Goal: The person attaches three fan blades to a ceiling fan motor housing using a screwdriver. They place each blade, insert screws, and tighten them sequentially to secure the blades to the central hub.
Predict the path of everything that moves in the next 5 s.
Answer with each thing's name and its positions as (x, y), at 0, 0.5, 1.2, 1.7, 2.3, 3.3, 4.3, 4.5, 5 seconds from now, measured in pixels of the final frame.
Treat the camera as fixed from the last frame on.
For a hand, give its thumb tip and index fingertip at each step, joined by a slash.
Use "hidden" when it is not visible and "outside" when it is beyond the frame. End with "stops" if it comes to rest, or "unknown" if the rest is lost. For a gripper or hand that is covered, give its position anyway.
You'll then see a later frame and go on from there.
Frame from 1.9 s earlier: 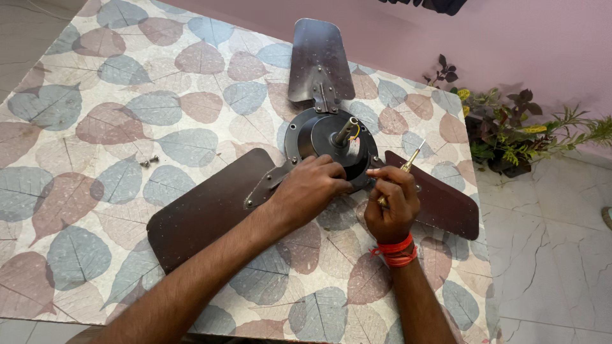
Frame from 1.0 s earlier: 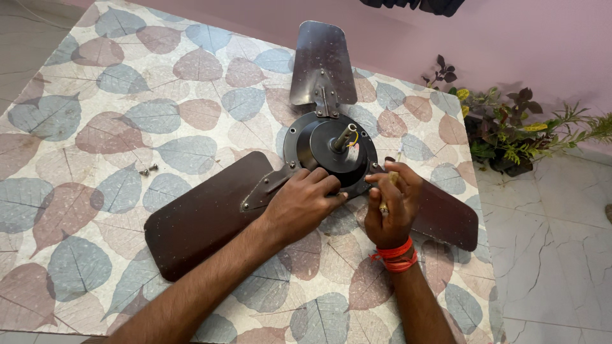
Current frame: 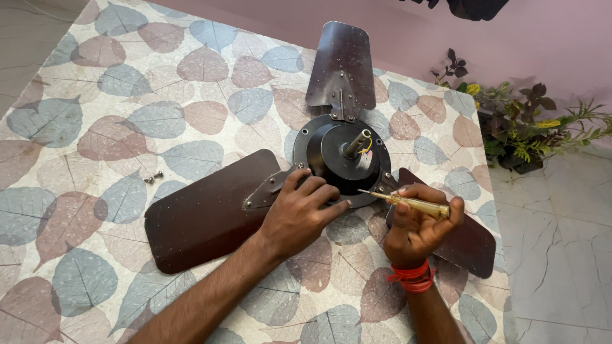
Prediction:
yellow tester screwdriver: (406, 203) (392, 203) (383, 202) (373, 207) (368, 203) (374, 195) (374, 202) stops
right hand: (401, 204)/(455, 193) (386, 207)/(440, 196) (374, 205)/(422, 191) (362, 207)/(375, 195) (355, 203)/(382, 184) (368, 202)/(400, 177) (369, 206)/(400, 188) (363, 201)/(397, 184) (375, 207)/(393, 191)

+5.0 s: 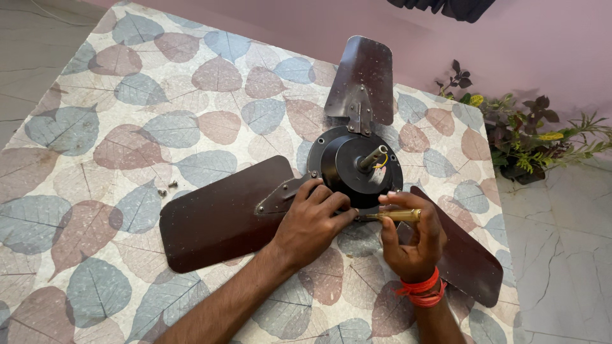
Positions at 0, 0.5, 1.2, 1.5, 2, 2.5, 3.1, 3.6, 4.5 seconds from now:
three-blade ceiling fan: (356, 170) (356, 170) (356, 170) (356, 170) (356, 170) (347, 182) (351, 186) (353, 187) (358, 172)
yellow tester screwdriver: (390, 216) (392, 224) (391, 224) (391, 227) (409, 231) (374, 228) (375, 226) (375, 221) (368, 217)
small metal screw: (357, 216) (358, 217) (377, 218) stops
small metal screw: (162, 193) (162, 193) (162, 193) (162, 193) (162, 193) (162, 193) hidden hidden (310, 150)
left hand: (342, 218)/(352, 213) (343, 217)/(352, 214) (348, 212)/(346, 199) (235, 218)/(234, 196) (173, 252)/(146, 205) (165, 250)/(158, 228) (160, 206)/(166, 197) (181, 211)/(182, 201) (310, 150)/(314, 145)
right hand: (388, 218)/(408, 203) (373, 216)/(395, 220) (371, 218)/(418, 215) (371, 221)/(403, 214) (396, 227)/(431, 214) (368, 228)/(375, 218) (371, 227)/(375, 218) (371, 223)/(370, 211) (365, 216)/(367, 210)

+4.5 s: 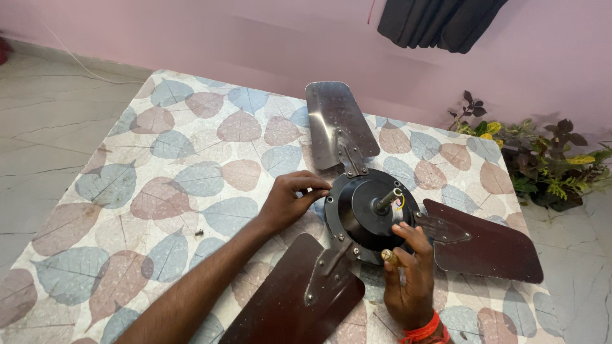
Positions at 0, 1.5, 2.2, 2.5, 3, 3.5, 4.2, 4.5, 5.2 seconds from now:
yellow tester screwdriver: (390, 258) (416, 254) (366, 156) (349, 168) (349, 168) (350, 172) stops
small metal screw: (327, 191) (338, 197) (338, 199) (335, 199) (330, 203) stops
left hand: (327, 191)/(331, 186) (335, 199)/(337, 195) (335, 200)/(339, 195) (331, 199)/(335, 196) (328, 205)/(331, 199) (332, 221)/(334, 201) (330, 201)/(333, 199) stops
right hand: (387, 257)/(389, 251) (404, 253)/(414, 246) (360, 163)/(374, 116) (349, 176)/(352, 136) (348, 174)/(355, 138) (349, 177)/(355, 143) (347, 179)/(348, 148) stops

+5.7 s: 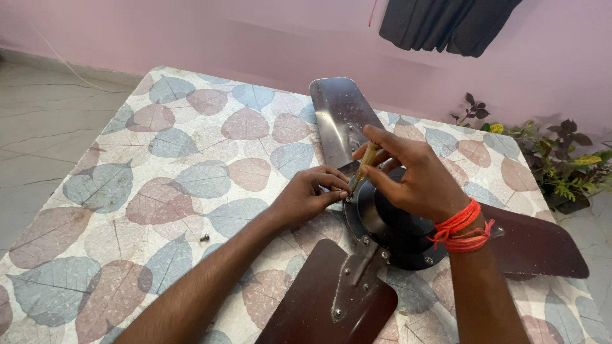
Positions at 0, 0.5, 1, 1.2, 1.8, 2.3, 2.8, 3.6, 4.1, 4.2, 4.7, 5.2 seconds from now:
left hand: (344, 196)/(349, 194) (342, 196)/(349, 194) (344, 196)/(349, 195) (345, 196)/(349, 195) (348, 195)/(349, 194) (343, 191)/(349, 189) (345, 192)/(349, 189) (339, 199)/(347, 175) stops
right hand: (364, 172)/(361, 129) (362, 170)/(363, 135) (363, 166)/(366, 131) (366, 167)/(362, 131) (362, 169)/(368, 141) (362, 169)/(364, 139) (364, 166)/(363, 136) (361, 174)/(359, 145) (359, 174)/(359, 150) (358, 174)/(360, 150) (357, 174)/(363, 148) (353, 170)/(370, 154)

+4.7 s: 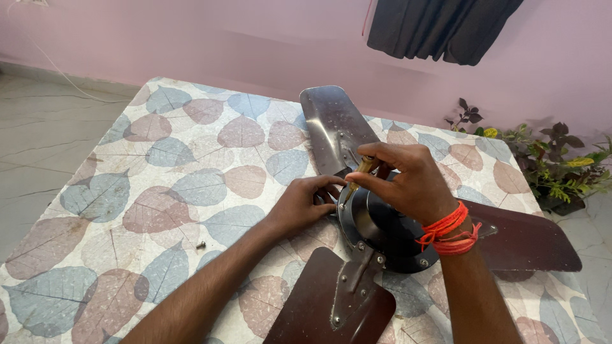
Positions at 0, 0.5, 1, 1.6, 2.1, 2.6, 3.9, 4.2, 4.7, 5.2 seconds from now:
left hand: (337, 207)/(345, 183) (336, 207)/(345, 182) (337, 208)/(346, 188) (327, 201)/(344, 186) (332, 198)/(345, 187) (333, 193)/(343, 186) (345, 209)/(346, 206) (344, 225)/(350, 195) (344, 232)/(350, 193) (344, 232)/(347, 205)
right hand: (351, 180)/(357, 154) (348, 176)/(364, 160) (347, 170)/(368, 171) (362, 165)/(371, 154) (357, 180)/(365, 165) (362, 176)/(362, 170) (357, 178)/(362, 160) (357, 184)/(363, 174) (349, 184)/(366, 178) (349, 175)/(370, 176)

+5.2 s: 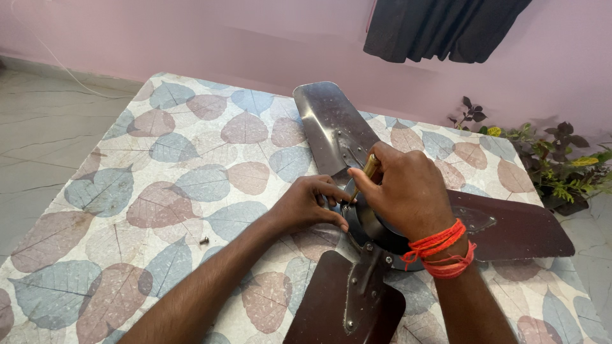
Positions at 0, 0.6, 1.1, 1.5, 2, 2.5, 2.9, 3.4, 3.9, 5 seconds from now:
yellow tester screwdriver: (365, 176) (434, 144) (440, 147) (438, 142) (455, 142) (475, 141) (494, 141) (509, 168) (494, 165) (452, 159)
small metal screw: (204, 241) (204, 241) (204, 241) (191, 244) (176, 248) (193, 226) (335, 182) (452, 152) (452, 151) hidden
left hand: (346, 230)/(349, 203) (345, 228)/(352, 192) (338, 199)/(337, 181) (249, 216)/(247, 205) (197, 250)/(202, 225) (204, 221)/(207, 214) (325, 179)/(330, 174) (440, 154)/(434, 148) (430, 156)/(413, 147) (407, 233)/(398, 169)
right hand: (351, 173)/(372, 174) (438, 111)/(444, 132) (442, 115)/(448, 136) (446, 111)/(452, 129) unknown

